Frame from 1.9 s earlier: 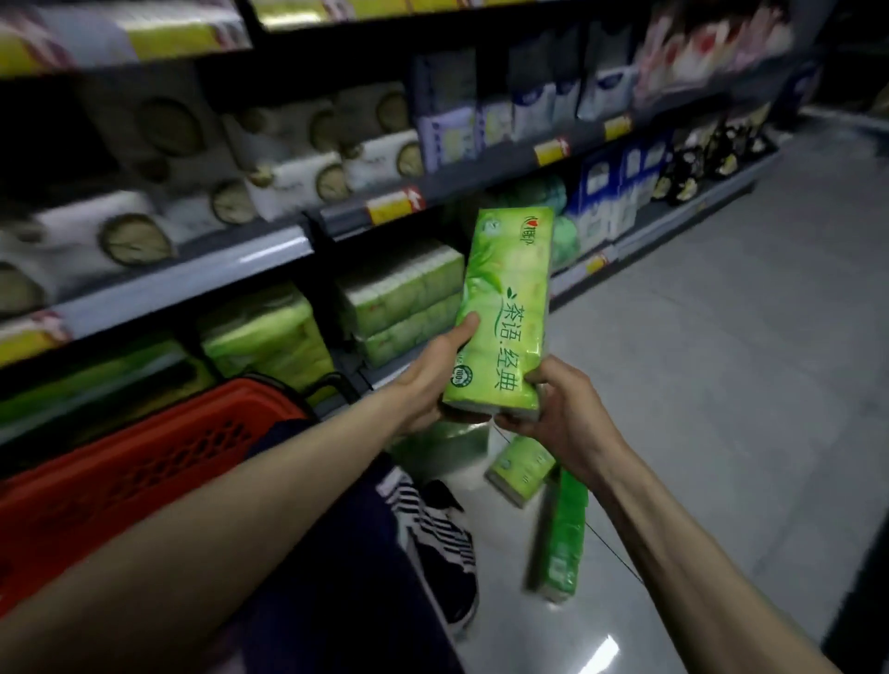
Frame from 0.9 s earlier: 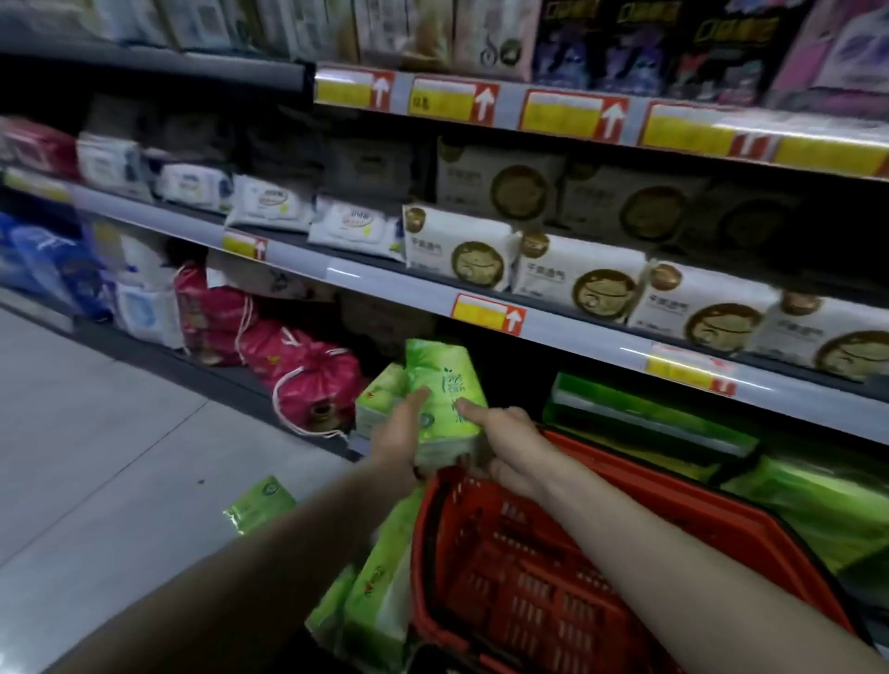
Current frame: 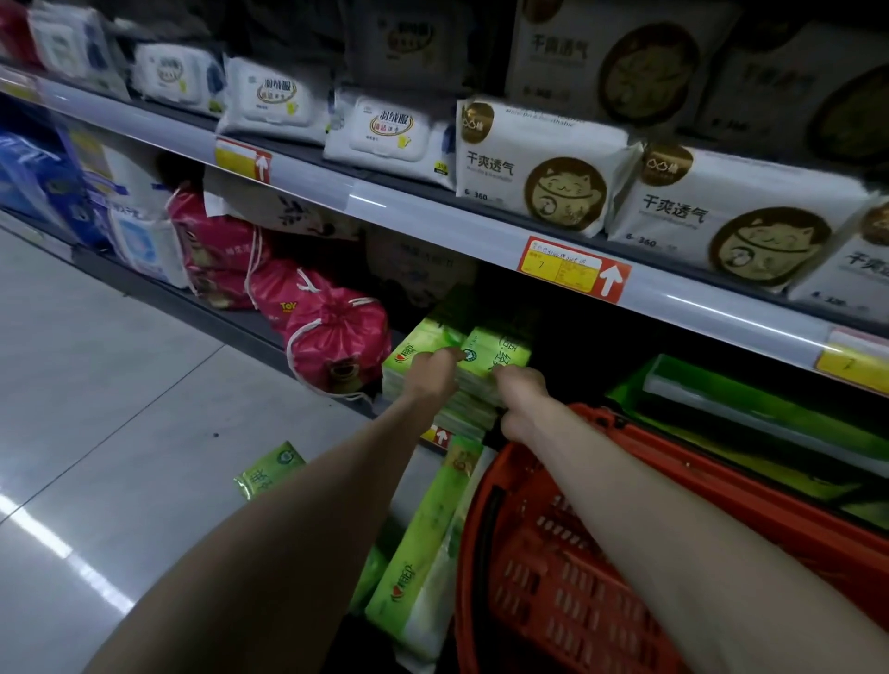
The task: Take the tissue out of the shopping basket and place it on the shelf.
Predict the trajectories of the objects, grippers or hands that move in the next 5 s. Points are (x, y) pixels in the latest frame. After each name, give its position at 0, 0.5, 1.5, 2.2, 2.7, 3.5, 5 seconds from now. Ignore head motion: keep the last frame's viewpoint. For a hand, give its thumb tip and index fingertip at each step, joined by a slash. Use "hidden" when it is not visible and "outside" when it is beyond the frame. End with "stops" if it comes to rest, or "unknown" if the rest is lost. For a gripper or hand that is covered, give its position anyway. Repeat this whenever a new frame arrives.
large green and white tissue multipack: (281, 479) (281, 479) (283, 535) (275, 534) (308, 499) (299, 546) (299, 546)
green pocket tissue pack: hidden hidden outside outside outside outside (400, 388)
left hand: (458, 361)/(463, 360) (427, 443)/(427, 444) (272, 521)/(283, 542) (302, 549)/(305, 533) (302, 497)/(320, 497) (294, 566)/(275, 570) (369, 386)/(367, 400)
right hand: (497, 374)/(501, 375) (487, 402)/(499, 409) (336, 558)/(359, 546) (328, 558)/(338, 563) (312, 575)/(379, 501) (297, 657)/(309, 629) (390, 412)/(387, 423)

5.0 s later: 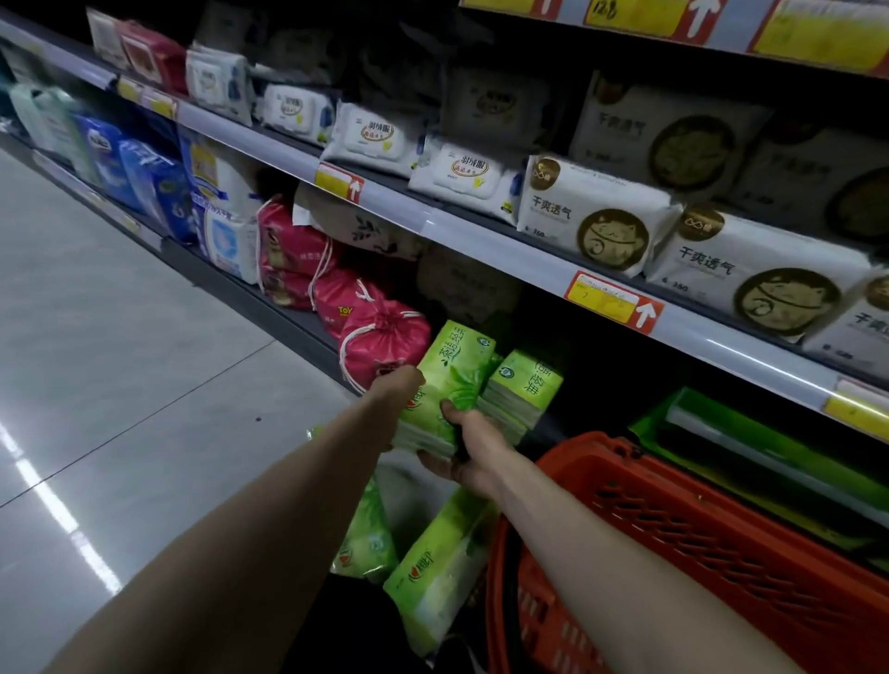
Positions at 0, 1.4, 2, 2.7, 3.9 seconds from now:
large green and white tissue multipack: (361, 525) (361, 525) (354, 500) (345, 473) hidden
green pocket tissue pack: (447, 386) (466, 357) stops
left hand: (420, 382)/(414, 396) (439, 455)/(423, 456) (348, 432)/(342, 449) (329, 452)/(346, 475) outside
right hand: (434, 408)/(429, 418) (455, 449)/(453, 455) (431, 500)/(434, 486) (318, 543)/(387, 498) outside

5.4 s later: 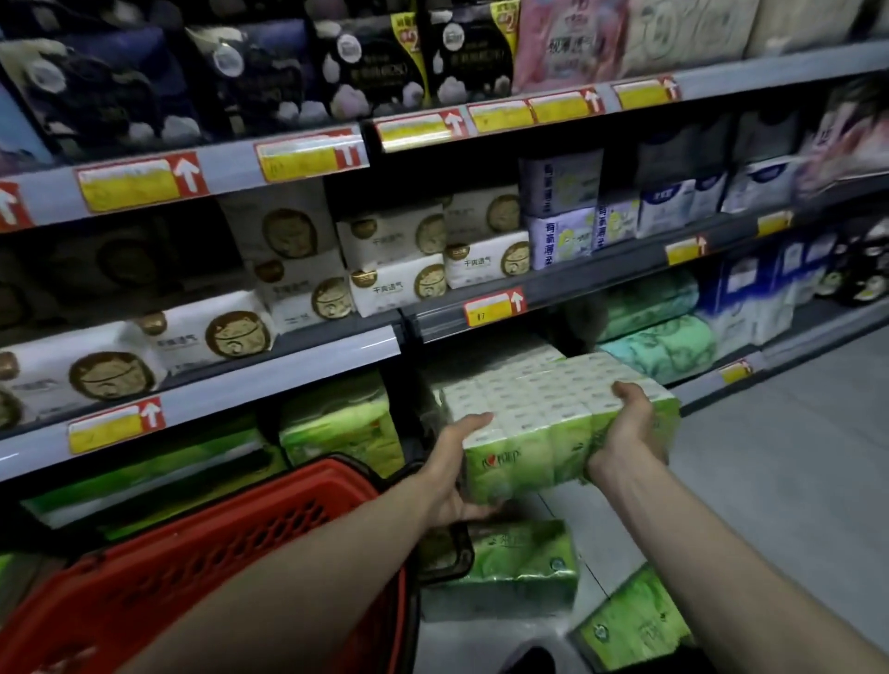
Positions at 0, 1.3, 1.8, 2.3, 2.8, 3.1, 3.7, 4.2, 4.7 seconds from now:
large green and white tissue multipack: (558, 424) (504, 362) (499, 352) (498, 349) (493, 356) stops
green pocket tissue pack: (632, 623) (632, 623) (632, 623) (632, 623) (632, 623) (632, 623) (652, 596) (650, 590) (646, 437)
left hand: (499, 418)/(504, 452) (458, 394)/(428, 393) (446, 374)/(410, 370) (441, 381)/(427, 389) (515, 430)/(518, 436) (613, 528)/(605, 539) (609, 633)/(584, 622) (619, 606)/(594, 584) (629, 455)/(598, 446)
right hand: (616, 390)/(620, 413) (517, 403)/(513, 375) (490, 413)/(502, 355) (493, 389)/(504, 361) (561, 323)/(541, 333) (643, 455)/(628, 462) (622, 627)/(615, 645) (631, 618)/(631, 623) (638, 448)/(626, 453)

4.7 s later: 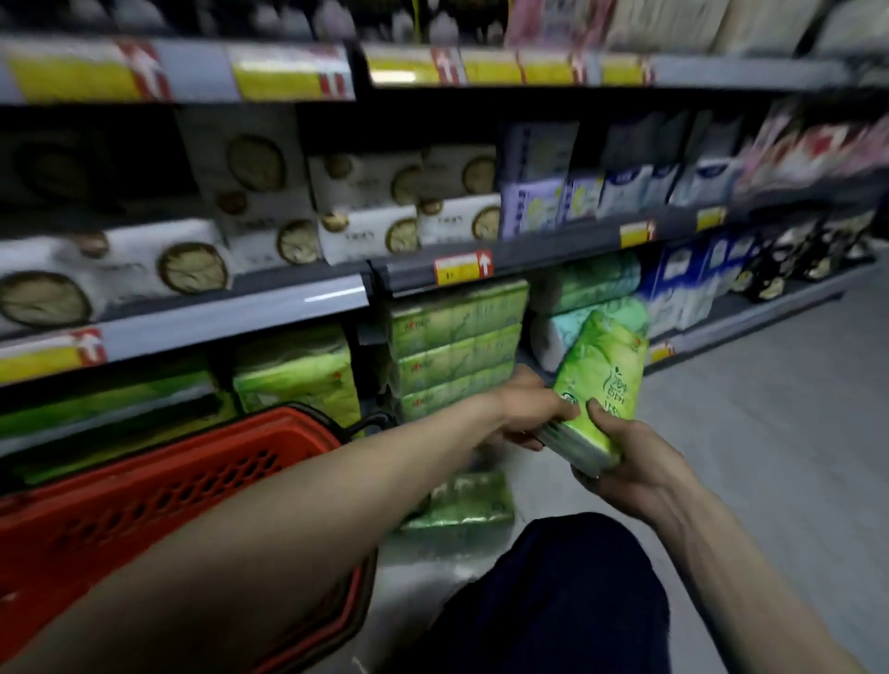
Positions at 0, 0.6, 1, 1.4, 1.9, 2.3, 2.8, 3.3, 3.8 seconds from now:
green pocket tissue pack: (597, 389) outside outside outside outside outside outside outside outside
left hand: (578, 408)/(551, 401) (96, 424)/(172, 394) outside outside outside outside outside outside outside
right hand: (586, 402)/(575, 407) (85, 390)/(157, 366) outside outside outside outside outside outside outside

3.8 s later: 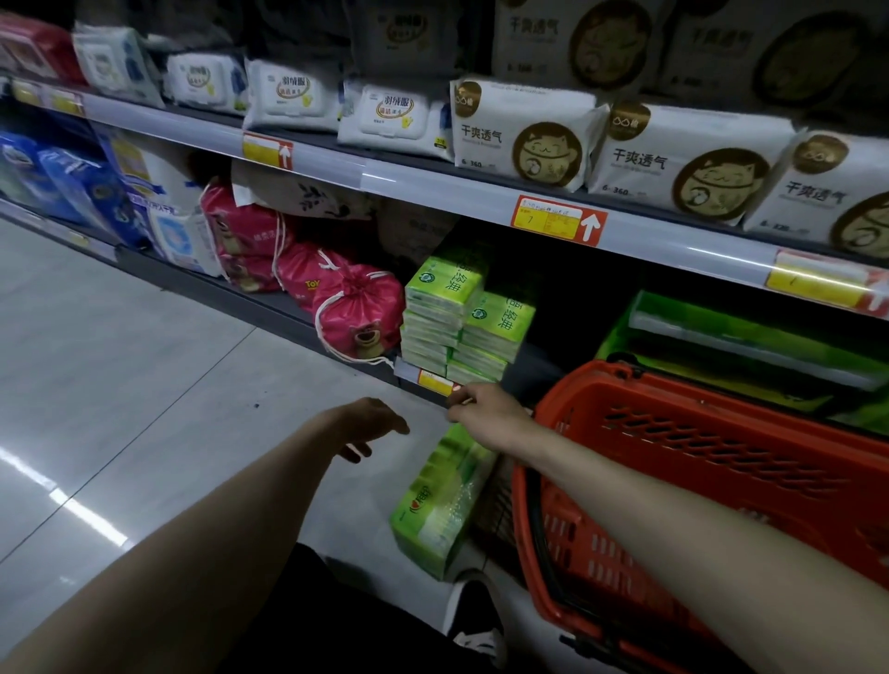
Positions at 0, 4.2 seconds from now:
long lime-green tissue pack: (444, 497) (561, 367)
left hand: (408, 429)/(392, 419) (518, 360)/(547, 380)
right hand: (445, 412)/(446, 408) (552, 429)/(564, 432)

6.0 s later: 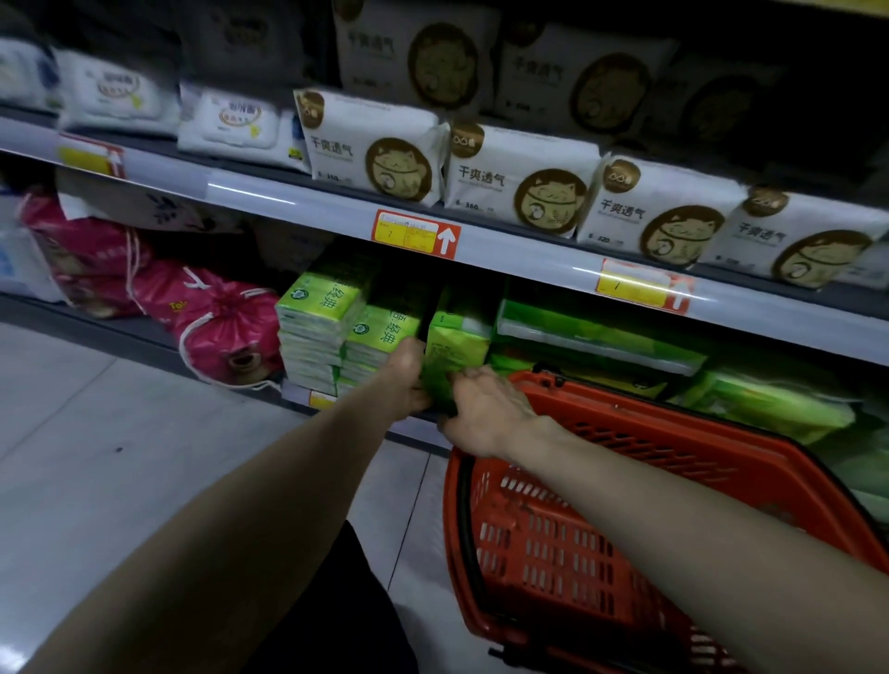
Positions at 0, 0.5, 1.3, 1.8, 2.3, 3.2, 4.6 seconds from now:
green pocket tissue pack: hidden outside outside outside (163, 627) (336, 374) (376, 326)
left hand: (429, 352)/(446, 371) (260, 328)/(292, 328) outside (157, 671)/outside (77, 638)/(120, 644) (278, 409)/(294, 414) (348, 347)/(342, 348)
right hand: (442, 419)/(455, 395) (298, 353)/(322, 342) outside/(210, 660) outside/(245, 646) (149, 635)/(208, 598) (336, 353)/(355, 356) (373, 362)/(374, 374)

